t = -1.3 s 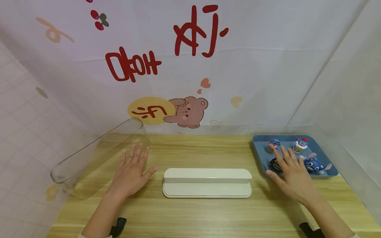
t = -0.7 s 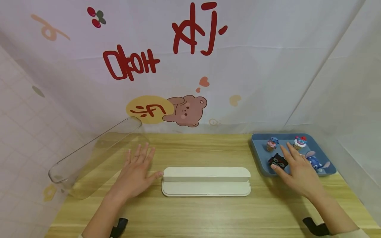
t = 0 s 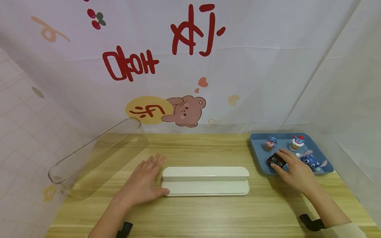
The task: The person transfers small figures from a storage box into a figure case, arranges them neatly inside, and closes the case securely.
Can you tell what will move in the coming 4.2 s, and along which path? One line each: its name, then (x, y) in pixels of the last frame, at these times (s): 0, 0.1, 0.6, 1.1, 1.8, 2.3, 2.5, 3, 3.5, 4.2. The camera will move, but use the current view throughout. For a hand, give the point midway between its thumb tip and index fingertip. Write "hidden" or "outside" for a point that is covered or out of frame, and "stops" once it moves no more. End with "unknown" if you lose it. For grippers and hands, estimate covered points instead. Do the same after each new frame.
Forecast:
black boxy cartoon figure: (276, 162) (276, 162) (276, 163) (277, 161) (277, 157) (268, 156) (262, 156) (249, 157) (233, 158) (203, 168)
right hand: (276, 160) (276, 160) (278, 161) (280, 161) (279, 157) (270, 154) (265, 155) (253, 156) (235, 158) (202, 169)

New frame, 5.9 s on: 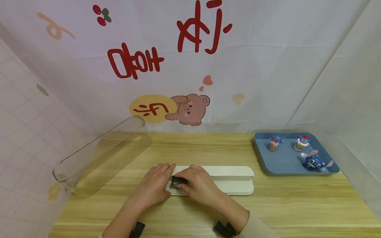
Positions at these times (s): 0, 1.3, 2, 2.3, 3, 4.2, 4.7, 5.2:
right hand: (176, 183) (196, 165) (230, 152) (248, 141) (268, 136) (276, 142) stops

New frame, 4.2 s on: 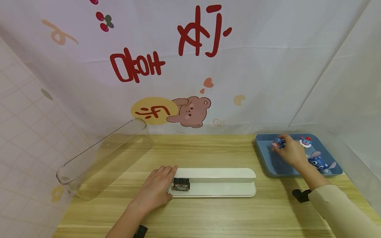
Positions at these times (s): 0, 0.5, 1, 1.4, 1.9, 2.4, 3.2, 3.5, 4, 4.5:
pink ice cream Stitch figure: (278, 143) (281, 143) (280, 144) (278, 145) (273, 146) (262, 151) (245, 158) (241, 160) (231, 165) (217, 173)
right hand: (278, 144) (279, 142) (279, 141) (279, 143) (273, 145) (262, 151) (245, 159) (240, 160) (229, 166) (216, 174)

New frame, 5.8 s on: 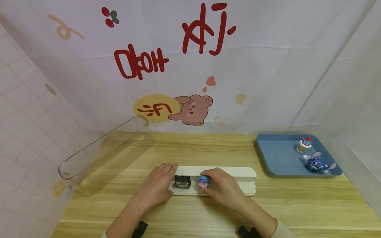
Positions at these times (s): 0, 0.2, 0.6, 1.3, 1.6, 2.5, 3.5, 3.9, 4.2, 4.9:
right hand: (202, 184) (202, 184) (201, 184) (201, 183) (201, 184) (237, 163) (312, 151) (322, 155) (321, 157) (320, 165)

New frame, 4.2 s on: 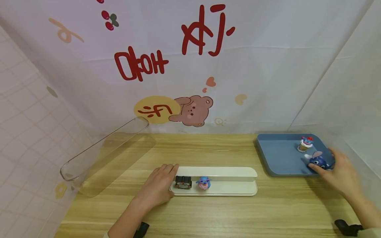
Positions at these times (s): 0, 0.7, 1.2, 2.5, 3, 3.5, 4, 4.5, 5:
big-eared blue Stitch figure: (318, 163) (318, 163) (320, 161) (317, 158) (305, 155) (290, 156) (275, 158) (259, 163) (245, 171)
right hand: (322, 157) (322, 164) (323, 163) (319, 159) (308, 158) (292, 159) (278, 161) (262, 166) (246, 173)

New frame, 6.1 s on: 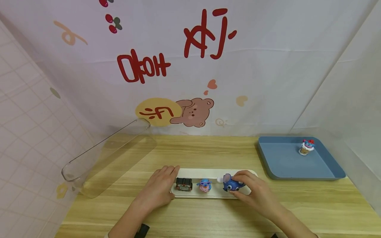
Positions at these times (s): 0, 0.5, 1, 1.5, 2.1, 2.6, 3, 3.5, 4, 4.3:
right hand: (231, 188) (228, 191) (229, 192) (229, 190) (229, 188) (248, 173) (270, 159) (291, 144) (304, 137) (307, 138)

